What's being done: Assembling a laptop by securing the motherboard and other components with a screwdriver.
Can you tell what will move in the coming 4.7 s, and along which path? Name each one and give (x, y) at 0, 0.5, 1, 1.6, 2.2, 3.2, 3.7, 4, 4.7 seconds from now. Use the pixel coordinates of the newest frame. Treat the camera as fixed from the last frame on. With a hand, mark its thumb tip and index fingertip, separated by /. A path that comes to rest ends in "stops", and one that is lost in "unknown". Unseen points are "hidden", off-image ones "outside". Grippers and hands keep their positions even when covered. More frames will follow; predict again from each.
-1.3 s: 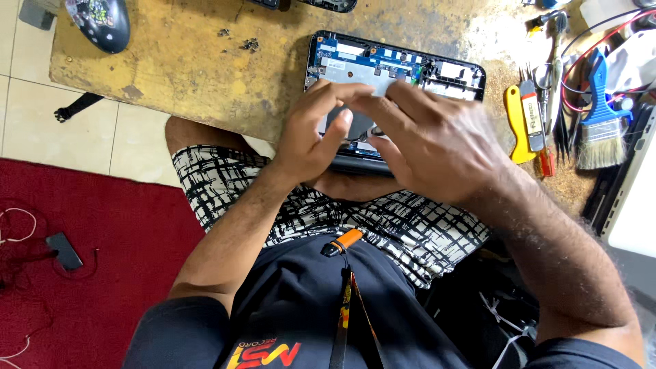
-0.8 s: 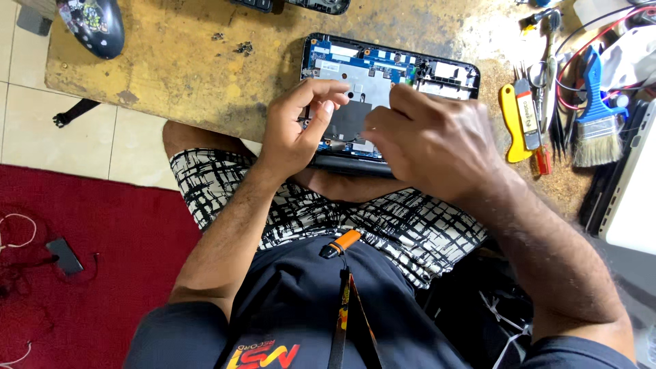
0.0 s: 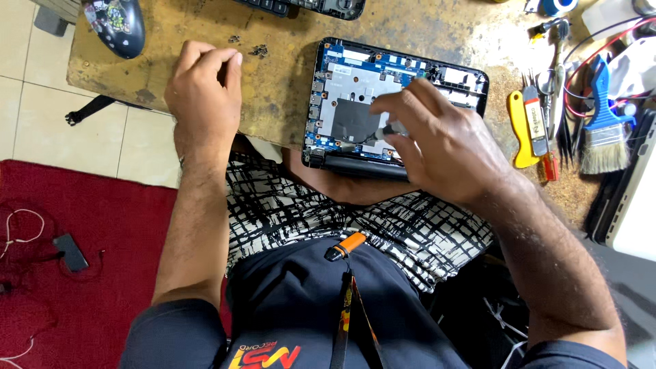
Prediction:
grey and black precision screwdriver: (390, 130) (436, 101) (442, 105) (415, 89) (402, 89) (399, 91) (395, 87) (391, 76) (396, 83)
left hand: (239, 56)/(235, 56) (351, 110)/(349, 113) (362, 113)/(361, 110) (364, 112)/(383, 87) (358, 110)/(379, 88) (359, 112)/(379, 84) (359, 112)/(380, 84) (358, 111)/(377, 84) (357, 111)/(374, 79)
right hand: (389, 133)/(379, 108) (424, 96)/(479, 84) (433, 102)/(478, 98) (406, 94)/(424, 81) (397, 92)/(404, 81) (386, 98)/(404, 78) (386, 92)/(394, 76) (376, 75)/(390, 63) (388, 79)/(377, 48)

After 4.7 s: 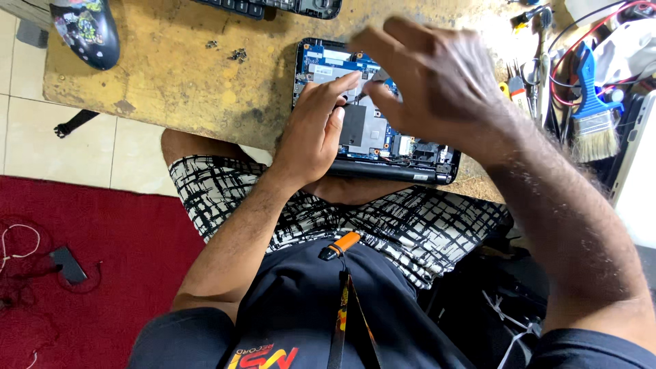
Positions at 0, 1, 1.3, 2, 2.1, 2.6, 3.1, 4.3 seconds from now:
grey and black precision screwdriver: (377, 80) (430, 71) (543, 81) (474, 109) (470, 108) (465, 107) (462, 111) (480, 128)
black square metal plate with hole: hidden outside outside (435, 106) (434, 106) (431, 105) (429, 105) (432, 115)
dark grey laptop cover panel: (305, 7) (305, 7) (305, 7) (305, 7) (305, 7) (305, 7) (305, 7) outside
left hand: (341, 110)/(356, 77) outside unknown
right hand: (369, 76)/(356, 45) (407, 80)/(442, 31) (526, 77)/(551, 49) (446, 146)/(461, 91) (444, 144)/(456, 93) (444, 137)/(452, 92) (443, 128)/(450, 96) (445, 129)/(454, 118)

